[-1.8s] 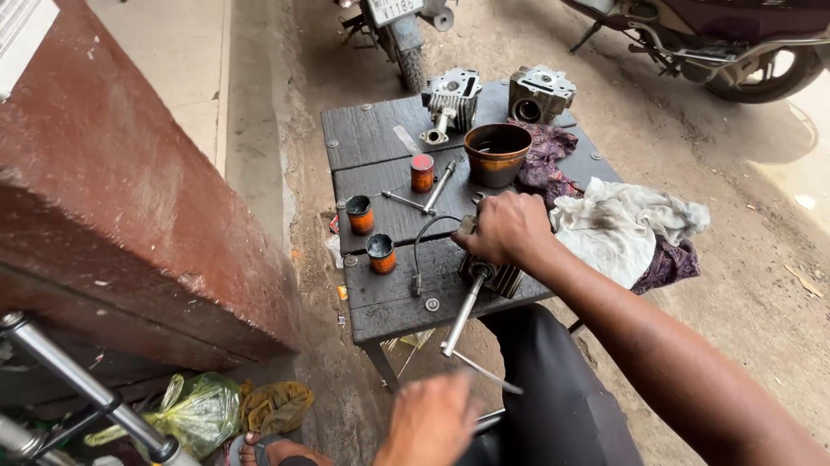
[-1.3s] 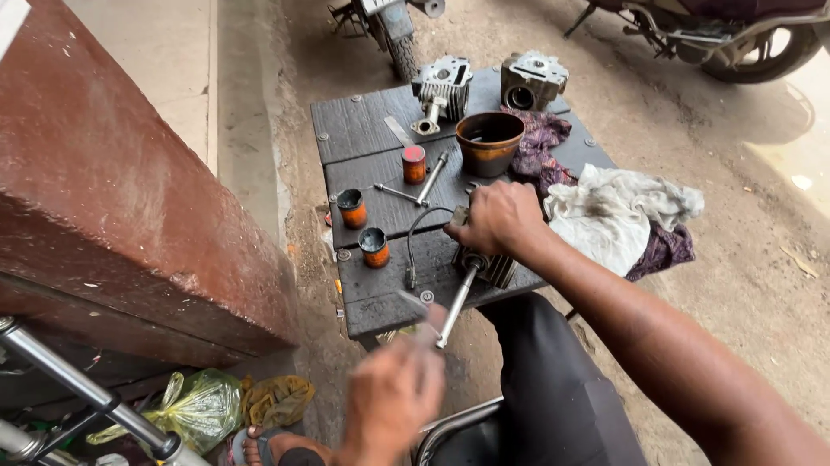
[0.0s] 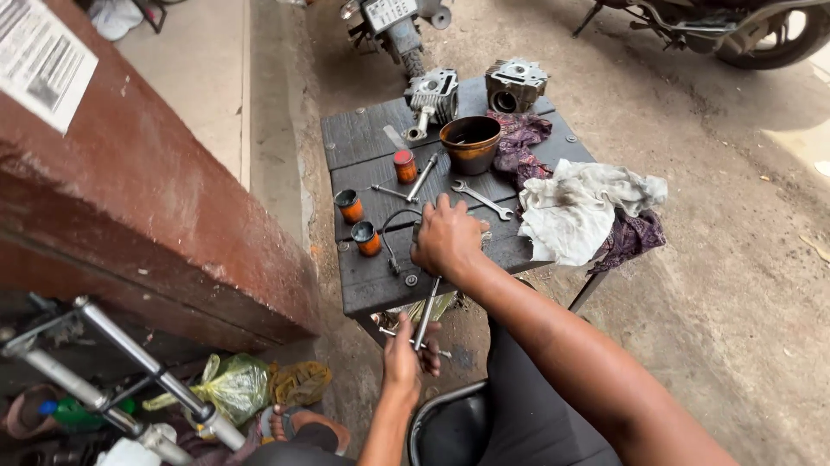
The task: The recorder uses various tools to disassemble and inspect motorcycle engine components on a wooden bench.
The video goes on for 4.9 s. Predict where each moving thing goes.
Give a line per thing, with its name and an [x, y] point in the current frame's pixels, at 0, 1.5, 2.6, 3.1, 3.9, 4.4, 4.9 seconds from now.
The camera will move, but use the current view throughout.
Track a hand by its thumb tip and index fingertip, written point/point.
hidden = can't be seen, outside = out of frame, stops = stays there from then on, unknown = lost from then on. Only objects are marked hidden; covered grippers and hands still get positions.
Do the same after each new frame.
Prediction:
metal cylinder head with sensor wire: [447, 259] [439, 249] [452, 230] [449, 227] [450, 210] [449, 213] [448, 219]
steel T-handle socket wrench: [425, 318] [421, 291] [400, 260] [402, 247] [382, 256] stops
thin engine valve: hidden hidden hidden hidden hidden [458, 211] [492, 216]
left hand: [401, 316]/[436, 330] [423, 304]/[428, 311] [382, 290]/[386, 272] [413, 249]/[402, 239] [435, 204]/[416, 196] [436, 209]/[419, 200] [432, 211]/[416, 202]
right hand: [416, 255]/[433, 218] [408, 236]/[427, 202] [432, 195]/[438, 180] [452, 183]/[450, 166] [460, 232]/[471, 214] [457, 221]/[466, 216] [507, 218]/[507, 222]

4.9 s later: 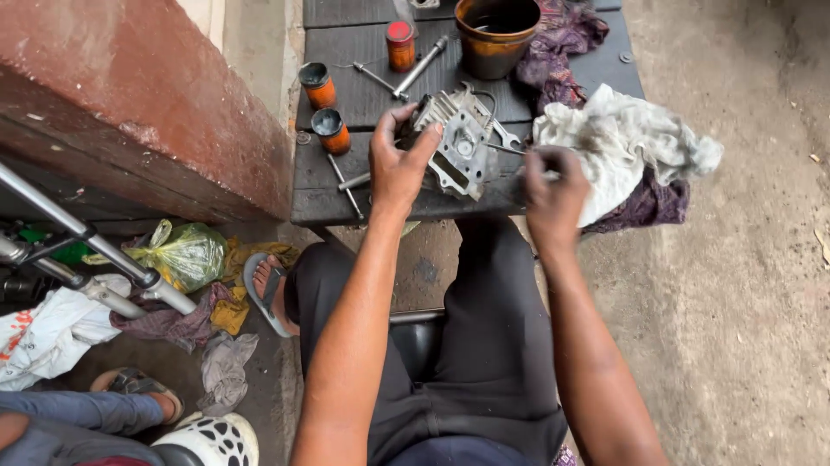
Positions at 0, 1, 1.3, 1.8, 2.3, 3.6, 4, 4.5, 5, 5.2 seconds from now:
metal cylinder head with sensor wire: [454, 140] [419, 181] [420, 180] [420, 158] [419, 146] [426, 129] stops
white rag: [620, 146] [620, 146] [620, 146] [620, 146] [620, 146] [523, 230] [445, 228] [465, 149] [472, 142] [491, 174]
thin engine valve: [511, 150] hidden hidden hidden hidden [495, 130] stops
left hand: [436, 123]/[421, 104] [386, 207]/[366, 166] [388, 210]/[362, 167] [427, 163]/[399, 156] [368, 96]/[353, 106] [517, 214]/[513, 192] [443, 220]/[437, 200] [455, 161]/[443, 128] [477, 177]/[472, 150] [479, 179]/[466, 158]
right hand: [529, 154]/[529, 159] [458, 167]/[463, 144] [453, 169]/[452, 140] [447, 135]/[441, 134] [456, 122]/[444, 150] [516, 261]/[500, 236] [441, 329]/[452, 268] [538, 292]/[498, 229] [543, 204]/[524, 200] [546, 199]/[534, 192]

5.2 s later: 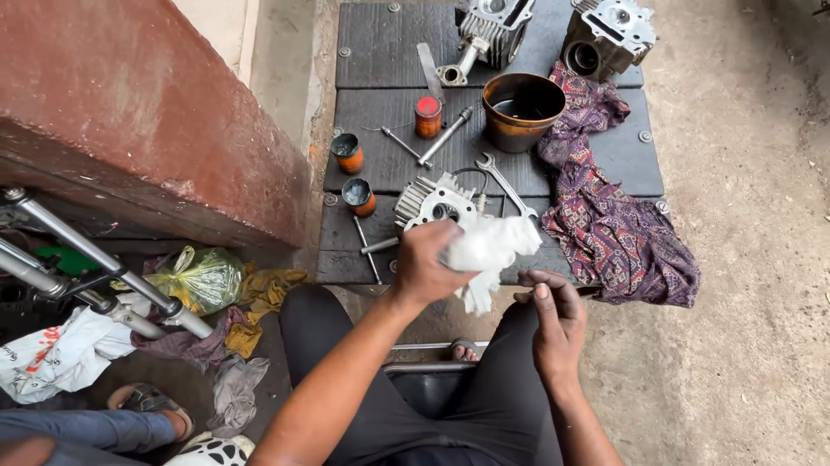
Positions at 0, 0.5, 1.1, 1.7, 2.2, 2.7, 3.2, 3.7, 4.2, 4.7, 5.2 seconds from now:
metal cylinder head with sensor wire: [436, 211] [435, 212] [435, 214] [439, 232] [431, 225] [429, 247] [407, 242] [420, 228] [426, 228] [431, 230] [428, 235]
white rag: [490, 252] [451, 212] [424, 240] [427, 264] [444, 299] [366, 302] [424, 274] [426, 267] [447, 305] [435, 280] [436, 274]
left hand: [479, 258]/[467, 239] [454, 257]/[446, 218] [440, 278]/[414, 259] [407, 301]/[418, 282] [439, 322]/[443, 273] [359, 316]/[376, 319] [407, 293]/[424, 274] [435, 293]/[435, 288] [444, 314]/[442, 279] [416, 301]/[429, 281] [450, 299]/[448, 296]
right hand: [541, 286]/[530, 274] [470, 265]/[512, 210] [470, 225]/[471, 196] [464, 218]/[471, 190] [453, 207]/[448, 188] [456, 188]/[462, 183] [424, 206]/[435, 196] [438, 199]/[450, 190] [436, 204]/[445, 193] [442, 205]/[448, 194] [443, 206]/[449, 194]

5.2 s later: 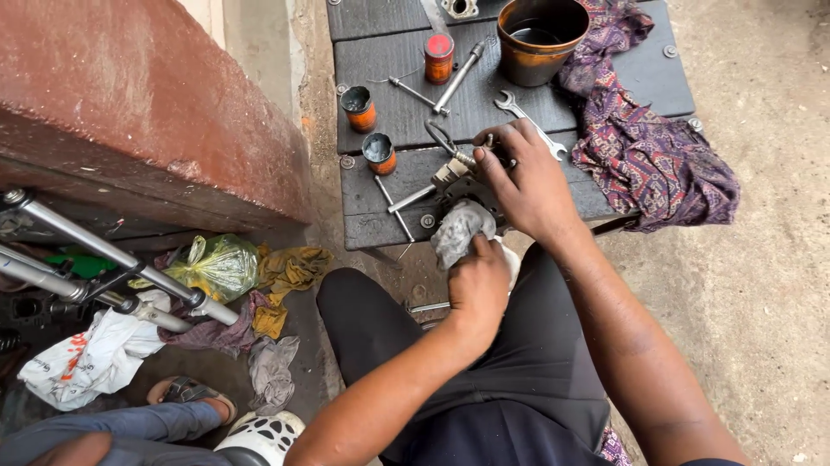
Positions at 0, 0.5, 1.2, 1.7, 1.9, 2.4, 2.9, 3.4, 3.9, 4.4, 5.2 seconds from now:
metal cylinder head with sensor wire: [469, 185] [484, 194] [480, 179] [488, 190] [479, 200] stops
white rag: [467, 236] [432, 239] [469, 239] [425, 238] [417, 280] [446, 237] [489, 286] [375, 266] [447, 322] [415, 277] [469, 316]
left hand: [485, 259]/[483, 256] [418, 257]/[398, 212] [451, 270]/[473, 243] [452, 280]/[457, 251] [428, 314]/[430, 277] [490, 299]/[466, 255] [477, 294]/[458, 263] [431, 291]/[423, 277] [453, 374]/[441, 343] [433, 295]/[424, 269] [441, 299]/[453, 294]
right hand: [479, 153]/[482, 142] [482, 151]/[488, 139] [483, 154]/[486, 142] [487, 152]/[495, 132] [534, 186]/[538, 163] [512, 288]/[453, 265] [590, 274]/[494, 222] [527, 382]/[453, 305] [464, 376]/[430, 321] [487, 311]/[484, 271] [496, 293]/[499, 280]

